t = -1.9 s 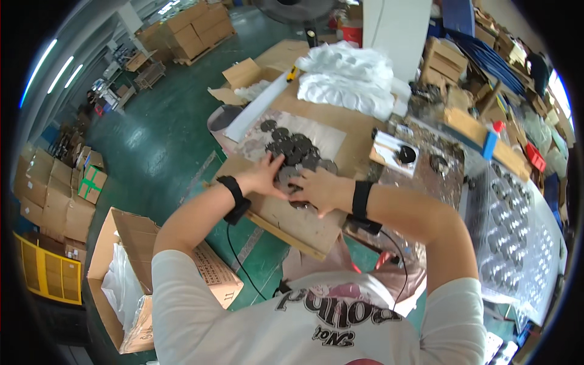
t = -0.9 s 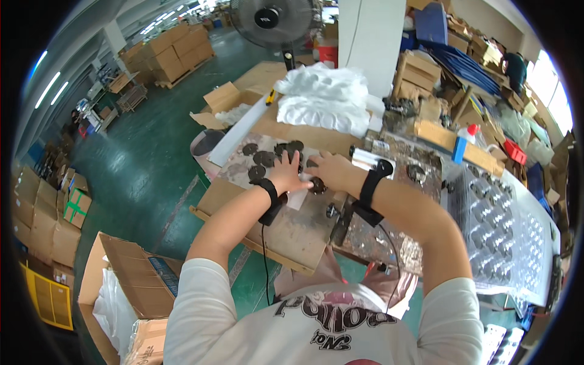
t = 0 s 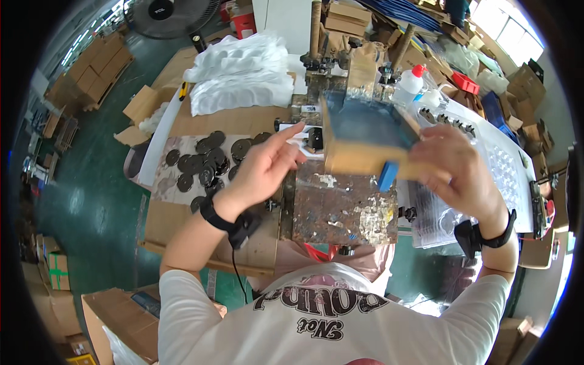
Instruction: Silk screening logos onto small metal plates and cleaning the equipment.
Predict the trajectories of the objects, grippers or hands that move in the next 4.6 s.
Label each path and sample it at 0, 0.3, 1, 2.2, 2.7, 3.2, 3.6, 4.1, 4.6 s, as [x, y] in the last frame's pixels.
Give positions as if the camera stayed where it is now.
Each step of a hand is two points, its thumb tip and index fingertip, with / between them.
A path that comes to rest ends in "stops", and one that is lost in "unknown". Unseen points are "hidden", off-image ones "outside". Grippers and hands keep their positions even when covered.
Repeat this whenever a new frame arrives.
wooden silk screen frame: [372, 135] [362, 154] [365, 148] [305, 81] [305, 81] [305, 81] [305, 81] [382, 82] [362, 139]
wooden squeegee: [362, 71] [362, 71] [358, 149] [330, 42] [330, 42] [330, 42] [330, 42] [330, 42] [355, 75]
round metal disc: [316, 139] hidden hidden hidden [348, 99] hidden hidden hidden hidden
round metal disc: hidden [267, 156] [267, 156] [267, 156] [206, 222] [228, 183] [297, 119] [310, 122] hidden
left hand: [297, 156]/[301, 132] [316, 189]/[318, 155] [320, 193]/[321, 154] [218, 215]/[225, 190] [208, 234]/[203, 209] [227, 189]/[228, 173] [302, 122]/[303, 105] [299, 126]/[306, 107] [320, 160]/[316, 125]
right hand: [428, 163]/[423, 140] [383, 105]/[378, 81] [369, 151]/[362, 138] [250, 148]/[256, 133] [336, 105]/[339, 97] [417, 96]/[417, 91] [438, 96]/[434, 79] [439, 65]/[428, 68] [370, 79]/[365, 61]

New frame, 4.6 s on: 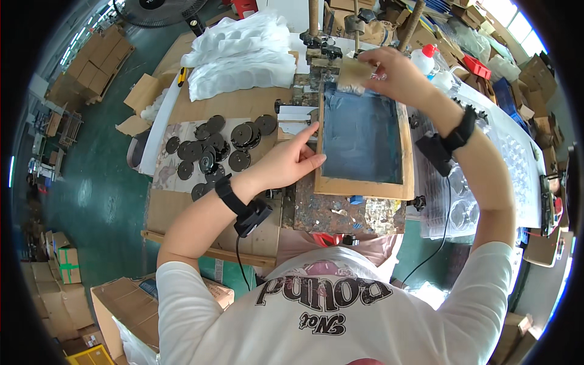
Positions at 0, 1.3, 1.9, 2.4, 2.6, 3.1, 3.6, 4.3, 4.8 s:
wooden silk screen frame: [362, 139] [408, 78] stops
wooden squeegee: [355, 75] [360, 36] stops
round metal disc: hidden [316, 112] [325, 119] [261, 181] [263, 187] [430, 138] [484, 136] hidden hidden
left hand: [320, 160]/[317, 125] [283, 98]/[298, 76] [264, 92]/[279, 83] [261, 106]/[319, 98] [260, 109]/[320, 98] [234, 104]/[283, 88] [219, 102]/[263, 82] [199, 103]/[240, 80] [206, 101]/[246, 80]
right hand: [370, 79]/[365, 62] [367, 127]/[368, 110] [326, 116]/[328, 107] [305, 148]/[301, 143] [306, 157]/[300, 148] [422, 124]/[416, 122] [484, 123]/[481, 124] [383, 99]/[385, 85] [389, 86]/[389, 75]

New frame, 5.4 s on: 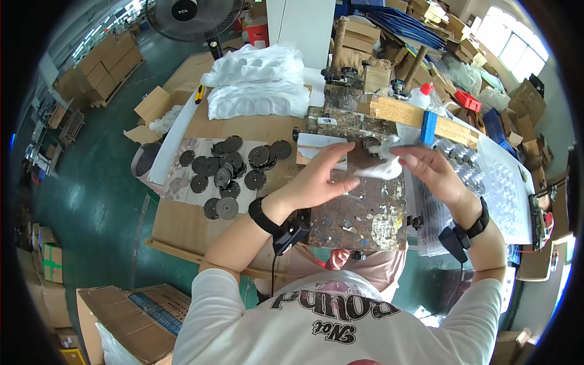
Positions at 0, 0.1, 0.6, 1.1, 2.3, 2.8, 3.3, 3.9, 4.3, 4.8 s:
small white cleaning cloth: [383, 162] [370, 178] [358, 183] [357, 200] [345, 188] [380, 182] [405, 182] [406, 177] [406, 174] [411, 169]
squeeze bottle with red cap: [420, 97] [420, 97] [420, 97] [420, 97] [426, 95] [470, 163] [445, 220] [438, 225] [435, 216] [436, 214]
left hand: [354, 170]/[355, 148] [360, 178]/[362, 156] [355, 172]/[358, 164] [345, 195]/[349, 184] [342, 178]/[340, 170] [378, 166]/[378, 162] [400, 163]/[404, 163] [400, 164]/[407, 166] [400, 164]/[407, 165] [402, 158]/[410, 157]
right hand: [407, 158]/[395, 152] [406, 161]/[384, 157] [373, 178]/[371, 151] [404, 188]/[401, 178] [425, 97]/[435, 86] [474, 170]/[474, 132] [442, 244]/[425, 197] [435, 249]/[413, 205] [429, 245]/[414, 197] [430, 245]/[413, 197]

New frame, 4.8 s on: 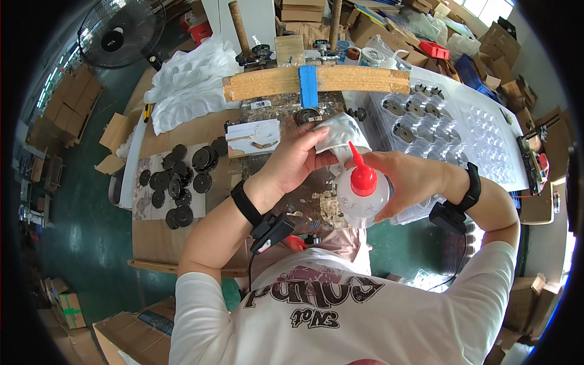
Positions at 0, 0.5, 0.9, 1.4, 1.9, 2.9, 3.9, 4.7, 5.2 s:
wooden silk screen frame: [315, 80] [315, 80] [315, 80] [315, 80] [315, 80] [315, 80] [272, 84] stops
small white cleaning cloth: [341, 137] [340, 135] [334, 133] [284, 136] [268, 153] [281, 145] [265, 128] [268, 121] [271, 127]
squeeze bottle with red cap: [362, 190] [363, 190] [372, 187] [413, 77] [356, 46] [356, 54] stops
left hand: [325, 127]/[338, 123] [318, 125]/[334, 118] [311, 124]/[325, 116] [253, 128]/[265, 118] [235, 140]/[246, 130] [263, 144]/[268, 128] [231, 93]/[240, 74] [233, 91]/[239, 70] [240, 93]/[245, 69]
right hand: [382, 220]/[352, 168] [382, 220]/[352, 167] [386, 219]/[357, 162] [413, 81]/[412, 52] [346, 45]/[364, 33] [370, 148]/[371, 143] [253, 94]/[259, 98] [266, 87]/[261, 94] [263, 89]/[258, 94]

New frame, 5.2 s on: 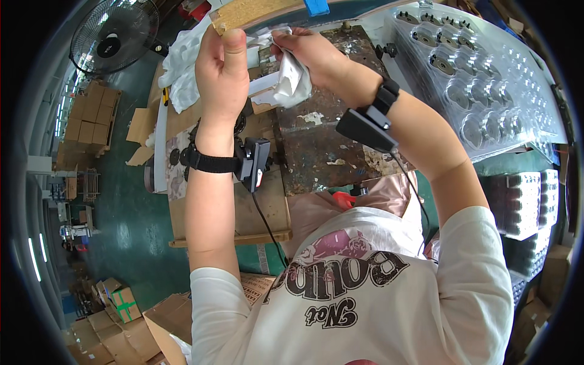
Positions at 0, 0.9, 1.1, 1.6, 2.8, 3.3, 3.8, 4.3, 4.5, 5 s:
wooden silk screen frame: [272, 13] [328, 9] stops
small white cleaning cloth: [290, 71] [312, 40] [316, 35] [316, 35] hidden hidden hidden hidden hidden hidden
white foam wrapping sheet: [199, 78] [199, 78] [199, 78] [199, 78] [208, 117] [193, 106] [168, 109] [136, 156] [182, 143] [213, 143]
white foam wrapping sheet: hidden [184, 73] [184, 73] [184, 73] [184, 73] [184, 73] [184, 73] [184, 73] [184, 73] [163, 94]
left hand: [236, 33]/[240, 14] [198, 132]/[184, 121] [196, 148]/[182, 146] [191, 108]/[182, 98] [193, 119]/[186, 112] [163, 111]/[165, 110] [109, 114]/[112, 101] [85, 179]/[87, 155] [123, 157]/[131, 141] [174, 131]/[168, 121]
right hand: [271, 35]/[269, 42] [345, 25]/[340, 24] [354, 30]/[350, 29] [355, 95]/[342, 85] [220, 98]/[212, 88] [175, 85]/[182, 77] [134, 98]/[138, 91] [192, 61]/[190, 43] [208, 58]/[206, 45] [193, 91]/[184, 79]

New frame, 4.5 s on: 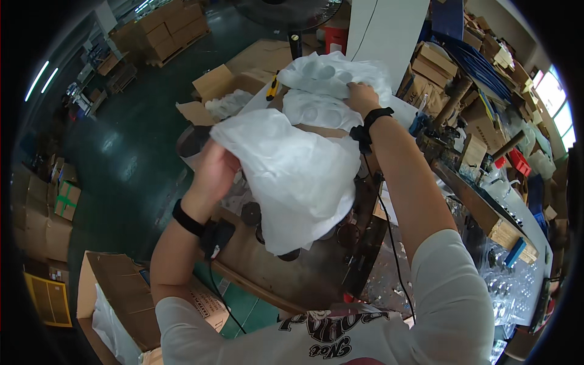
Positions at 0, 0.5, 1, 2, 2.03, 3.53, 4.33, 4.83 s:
white foam wrapping sheet: [294, 178] [303, 191] [292, 222] [296, 226] [297, 226] outside [110, 321] hidden
white foam wrapping sheet: [319, 111] [309, 108] [310, 166] [340, 177] [341, 173] [127, 349] [96, 304] hidden
left hand: [221, 129]/[241, 120] [281, 148]/[281, 131] [289, 180]/[301, 156] [290, 150]/[298, 142] [291, 146]/[301, 138] unknown
right hand: [345, 102]/[350, 88] [323, 127]/[322, 107] [338, 193]/[325, 173] [334, 162]/[339, 149] [336, 161]/[340, 147] outside/[97, 337] [221, 261]/[224, 257] [232, 273]/[228, 265]

